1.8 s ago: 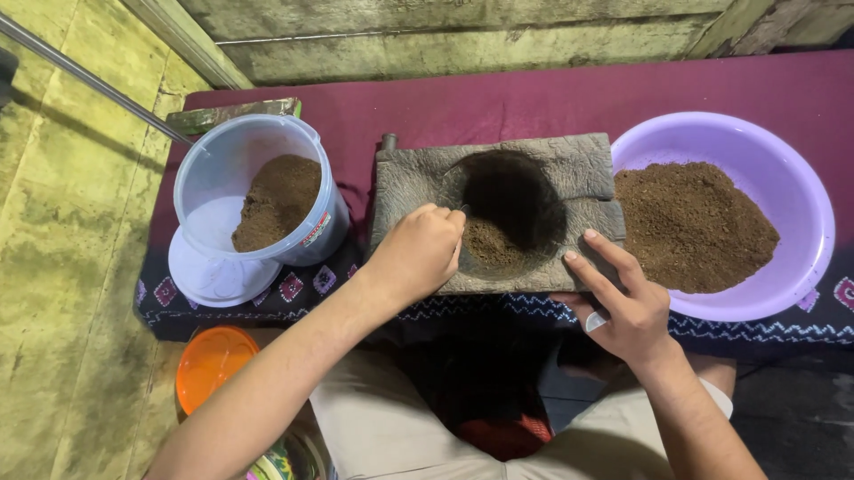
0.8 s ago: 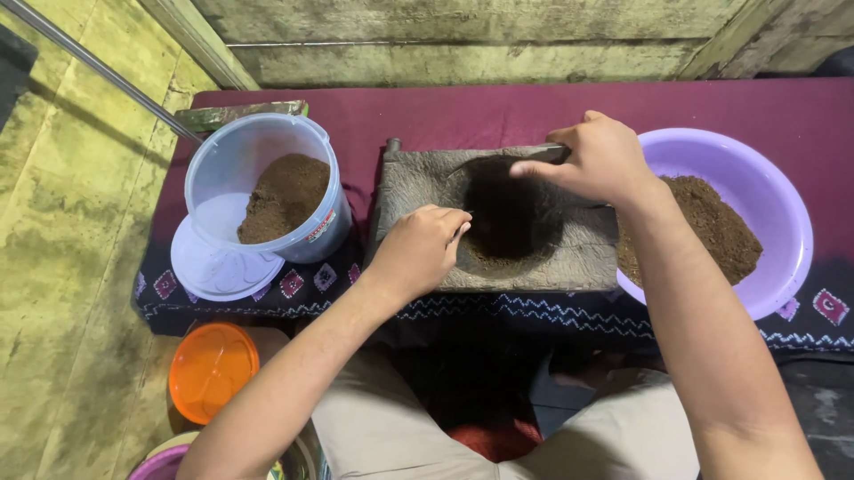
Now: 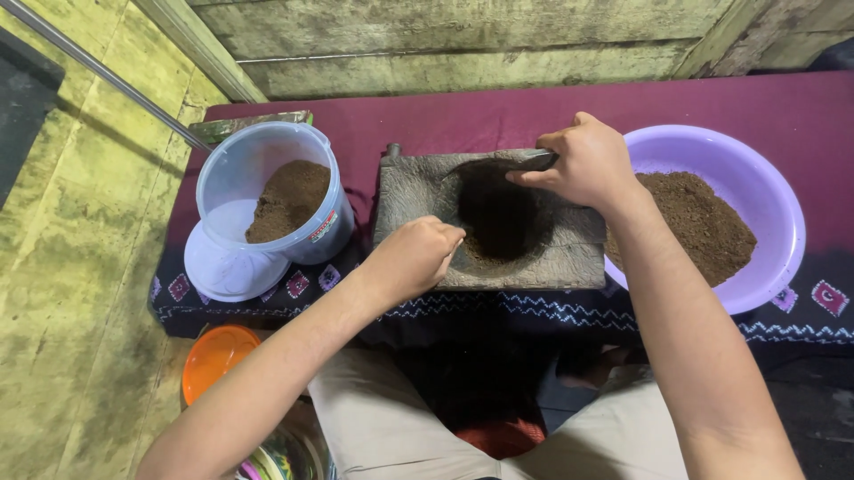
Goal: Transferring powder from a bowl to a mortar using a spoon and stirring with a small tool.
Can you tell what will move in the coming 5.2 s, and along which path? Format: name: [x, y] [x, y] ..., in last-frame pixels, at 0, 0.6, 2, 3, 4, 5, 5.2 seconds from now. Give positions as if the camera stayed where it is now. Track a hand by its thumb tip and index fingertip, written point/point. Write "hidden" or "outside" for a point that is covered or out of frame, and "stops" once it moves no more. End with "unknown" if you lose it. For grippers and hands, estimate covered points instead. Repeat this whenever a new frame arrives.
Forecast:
rectangular stone mortar: [492, 220] [490, 224] [490, 226] [496, 226] [489, 246] stops
metal spoon: [536, 160] [541, 160] [555, 155] [561, 154] [543, 184] [488, 243] [491, 242]
small metal stirring tool: [463, 237] [464, 217] [457, 217] [467, 219] [448, 226] [447, 209] [448, 210]
left hand: [452, 244]/[456, 246] [459, 236]/[463, 230] [455, 238]/[456, 236] [464, 234]/[470, 224] [462, 176]/[448, 153] [473, 199]/[480, 174] [478, 203]/[475, 169]
right hand: [524, 183]/[550, 165] [521, 186]/[547, 163] [521, 173]/[550, 160] [525, 176]/[553, 163] [522, 196]/[540, 180] [493, 188]/[498, 147] [496, 191]/[500, 159]

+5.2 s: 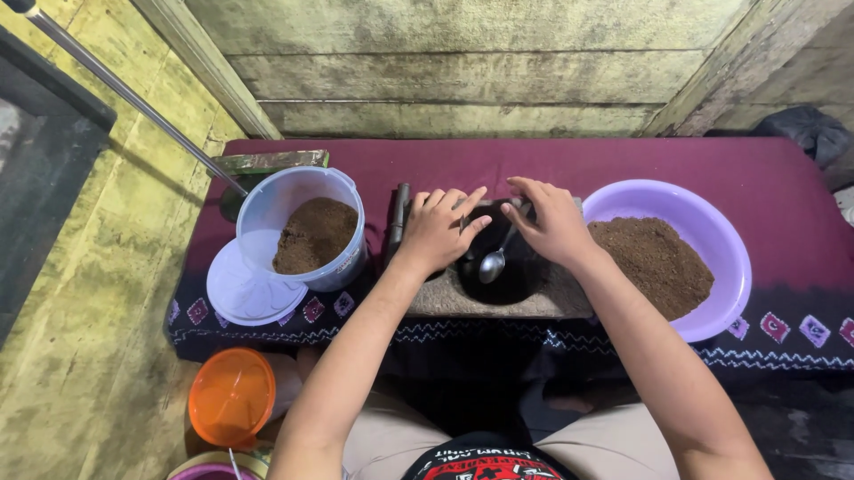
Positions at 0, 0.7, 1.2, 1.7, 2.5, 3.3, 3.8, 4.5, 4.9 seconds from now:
metal spoon: [499, 255] [507, 232] [507, 232] [507, 232] [507, 232] [503, 250] stops
small metal stirring tool: [460, 227] [466, 241] [464, 238] [467, 239] [464, 226] [465, 229] [465, 247] stops
left hand: [487, 221]/[484, 192] [488, 216]/[480, 190] [491, 218]/[479, 194] [486, 216]/[477, 191] [473, 219]/[482, 190] [470, 214]/[475, 197] [474, 204]/[474, 195] [468, 193]/[460, 208] [466, 190]/[457, 202]
right hand: [503, 211]/[507, 184] [634, 327]/[568, 153] [592, 172]/[591, 150] [598, 189]/[574, 165] [511, 221]/[524, 175] [535, 247]/[531, 232] [504, 254]/[517, 251] [515, 253]/[501, 249] [507, 253]/[503, 243]

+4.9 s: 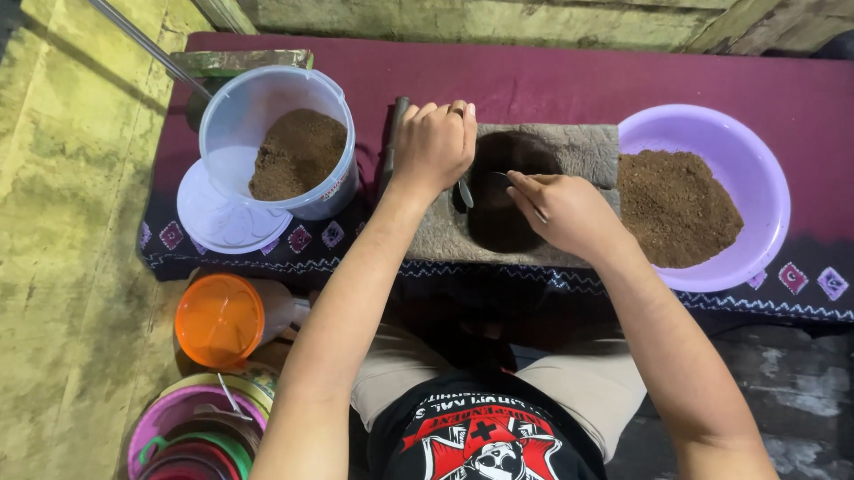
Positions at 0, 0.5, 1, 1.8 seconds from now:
metal spoon: [516, 188] [502, 190] [498, 185] [496, 206]
right hand: [517, 193]/[513, 180] [519, 198]/[509, 182] [503, 187]/[497, 169] [487, 183]/[502, 192]

